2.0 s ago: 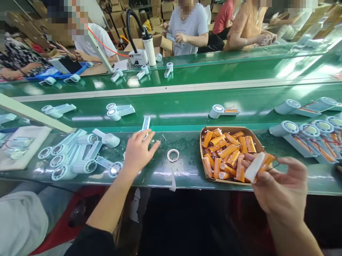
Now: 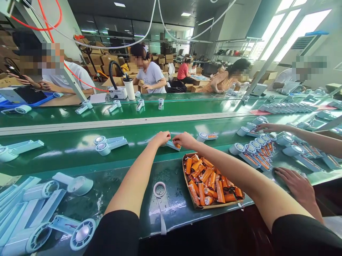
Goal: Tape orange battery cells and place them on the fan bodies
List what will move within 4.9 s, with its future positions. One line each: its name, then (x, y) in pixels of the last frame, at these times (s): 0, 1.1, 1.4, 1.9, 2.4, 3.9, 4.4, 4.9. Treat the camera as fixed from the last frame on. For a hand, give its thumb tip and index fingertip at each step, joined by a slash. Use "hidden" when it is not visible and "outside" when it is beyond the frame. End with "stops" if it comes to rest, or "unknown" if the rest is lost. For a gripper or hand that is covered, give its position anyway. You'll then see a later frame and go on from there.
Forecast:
orange battery cell: (177, 144) (200, 135) stops
small white tape roll: (159, 189) (152, 195) (159, 210) (153, 211) (156, 209) (181, 221) (148, 197) (148, 197)
light blue fan body: (76, 230) (76, 230) (76, 230) (76, 230) (76, 230) (76, 230) (94, 228) (157, 164)
orange battery cell: hidden hidden hidden hidden hidden (200, 207) (232, 184) (241, 173)
left hand: (171, 140)/(169, 138) (153, 205)/(155, 202) (166, 222)/(161, 217) (149, 219)/(159, 215) (155, 218)/(163, 216) (187, 234)/(187, 232) (113, 214)/(105, 210) (154, 181)/(158, 167)
right hand: (174, 142)/(172, 143) (189, 217)/(183, 217) (167, 240)/(166, 240) (192, 216)/(190, 211) (194, 165)/(194, 163) (198, 209)/(194, 195) (229, 183)/(232, 174) (241, 170)/(237, 159)

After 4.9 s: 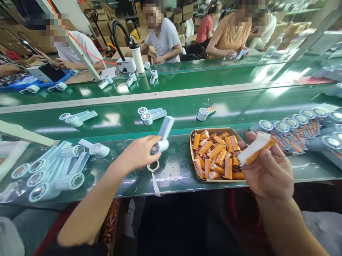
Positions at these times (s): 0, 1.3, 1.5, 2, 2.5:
light blue fan body: (163, 138) (189, 123) (190, 121) (189, 123) (192, 118)
orange battery cell: (258, 150) (199, 114) (198, 114) (192, 120) (199, 119)
left hand: (158, 152)/(162, 140) (181, 125)/(182, 125) (185, 122)/(186, 124) (194, 118)/(191, 116) (182, 124)/(184, 121)
right hand: (258, 147)/(256, 135) (197, 115)/(195, 110) (197, 114)/(195, 110) (193, 122)/(191, 122) (207, 121)/(204, 121)

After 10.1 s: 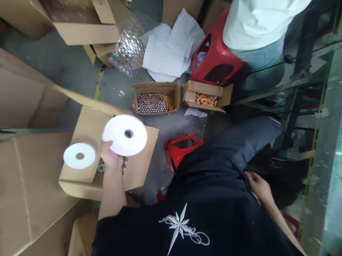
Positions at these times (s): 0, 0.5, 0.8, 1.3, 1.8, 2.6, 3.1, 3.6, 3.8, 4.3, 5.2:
large white tape roll: (125, 135) outside outside outside outside outside outside outside outside outside outside
left hand: (118, 134)/(123, 129) (341, 166)/(298, 153) outside/(327, 202) outside (339, 228)/(339, 216) (326, 217)/(340, 215) (328, 214)/(327, 212) (315, 187)/(297, 178) (339, 210)/(313, 200) (338, 218)/(308, 206) (333, 222)/(312, 209)
right hand: (243, 169)/(243, 173) outside outside outside (326, 229)/(321, 227) (328, 230)/(331, 232) (325, 228)/(313, 227) outside outside outside outside

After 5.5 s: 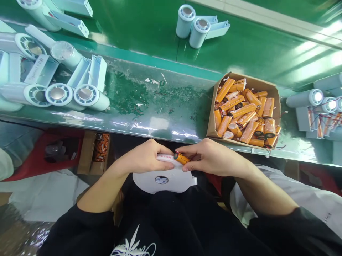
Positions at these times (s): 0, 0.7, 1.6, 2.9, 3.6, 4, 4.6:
large white tape roll: (162, 176) (151, 154) (147, 95) stops
orange battery cell: (183, 159) (308, 104) (264, 58) (230, 66) (236, 70) (232, 71) hidden
light blue fan body: (205, 31) (205, 31) (219, 59) (229, 61) (232, 65) (234, 64) (237, 56)
left hand: (172, 168)/(172, 167) (152, 133)/(152, 122) (211, 51)/(214, 56) (229, 54)/(231, 57) (241, 51)/(240, 54) (251, 46)/(250, 49) (191, 72)/(193, 67)
right hand: (180, 170)/(173, 158) outside (303, 27)/(319, 3) (237, 62)/(236, 58) (245, 64)/(241, 61) (240, 66)/(236, 62) (240, 66)/(235, 65)

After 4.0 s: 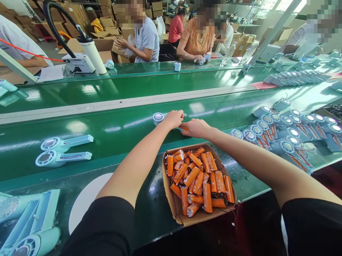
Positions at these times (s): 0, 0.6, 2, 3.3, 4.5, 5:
large white tape roll: (96, 206) (96, 206) (105, 209) (113, 198) (116, 192) (124, 192)
orange battery cell: (184, 127) hidden (194, 124) (207, 122) stops
light blue fan body: (181, 126) (180, 122) (184, 124) (199, 121) stops
orange battery cell: hidden hidden hidden hidden (210, 176) (229, 170)
left hand: (181, 119)/(183, 119) (139, 167)/(143, 158) (120, 222)/(117, 198) (131, 212)/(118, 197) (134, 211)/(120, 189) (133, 211)/(128, 195)
right hand: (182, 132)/(180, 128) (182, 132)/(179, 130) (186, 130)/(186, 127) (170, 168)/(171, 165) (203, 174)/(197, 160) (225, 174)/(220, 162)

